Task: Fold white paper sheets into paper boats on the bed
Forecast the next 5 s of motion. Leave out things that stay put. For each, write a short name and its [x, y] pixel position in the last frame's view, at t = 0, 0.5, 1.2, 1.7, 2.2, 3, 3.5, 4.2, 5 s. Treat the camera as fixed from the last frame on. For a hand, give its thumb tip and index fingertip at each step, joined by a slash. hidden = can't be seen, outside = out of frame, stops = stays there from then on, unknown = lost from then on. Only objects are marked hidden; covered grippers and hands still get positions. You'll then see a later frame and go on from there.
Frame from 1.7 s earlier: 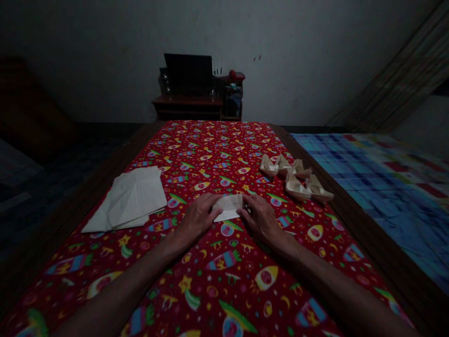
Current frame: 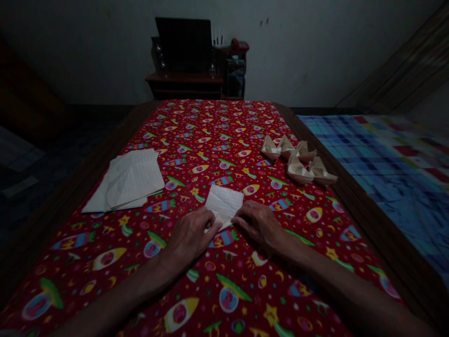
left hand: [218, 223]/[211, 230] [219, 227]/[224, 218] [219, 234]/[225, 220] [217, 223]/[224, 215] [218, 215]/[216, 217] [231, 249]/[234, 224] [209, 247]/[216, 230] [217, 221]/[215, 225] [222, 234]/[232, 224]
right hand: [235, 220]/[237, 222] [233, 216]/[238, 220] [246, 225]/[238, 218] [240, 234]/[233, 224] [240, 233]/[232, 223] [239, 230]/[235, 225] [242, 228]/[241, 226] [232, 219]/[234, 217] [233, 216]/[237, 221]

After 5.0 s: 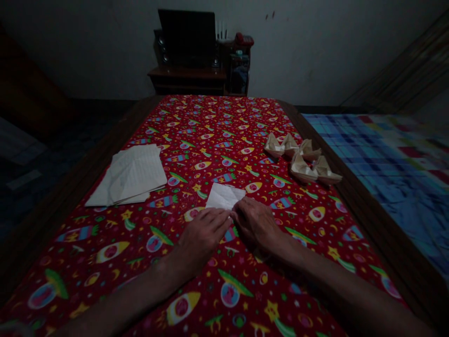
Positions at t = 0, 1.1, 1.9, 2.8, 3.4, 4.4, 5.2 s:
folded white paper sheet: [224, 201] [221, 208] [236, 216] [230, 209] [230, 207] [232, 206] [235, 206]
left hand: [224, 231]/[234, 221] [216, 241]/[216, 238] [218, 218]/[228, 213] [207, 232]/[227, 220] [207, 234]/[231, 222] [210, 237]/[230, 224] [223, 230]/[239, 217]
right hand: [235, 213]/[238, 218] [233, 206]/[230, 188] [247, 231]/[243, 227] [238, 221]/[241, 227] [238, 214]/[244, 218] [240, 240]/[228, 225] [238, 239]/[233, 225]

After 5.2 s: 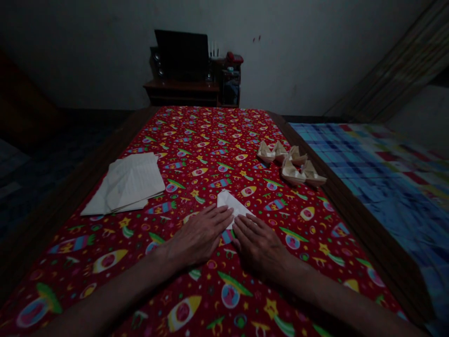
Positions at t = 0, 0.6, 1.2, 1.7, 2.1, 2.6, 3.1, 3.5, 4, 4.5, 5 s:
left hand: [222, 233]/[237, 219] [228, 215]/[237, 192] [229, 216]/[231, 199] [230, 211]/[228, 207] [223, 210]/[220, 211] [223, 212]/[222, 215] [211, 222]/[221, 214] [216, 240]/[229, 220] [232, 252]/[238, 222] [214, 231]/[219, 220] [221, 217]/[216, 206]
right hand: [236, 240]/[231, 227] [246, 222]/[250, 214] [247, 222]/[250, 215] [245, 221]/[248, 222] [246, 209]/[246, 212] [245, 212]/[242, 216] [251, 224]/[242, 217] [252, 231]/[244, 224] [246, 241]/[238, 218] [250, 227]/[245, 221] [244, 216]/[246, 196]

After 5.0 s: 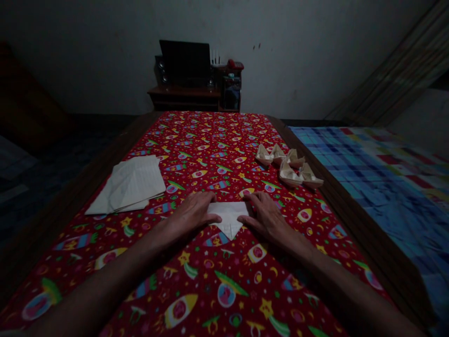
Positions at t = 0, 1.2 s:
left hand: [219, 218]/[215, 207] [216, 218]/[223, 214]
right hand: [242, 217]/[244, 198] [241, 217]/[238, 215]

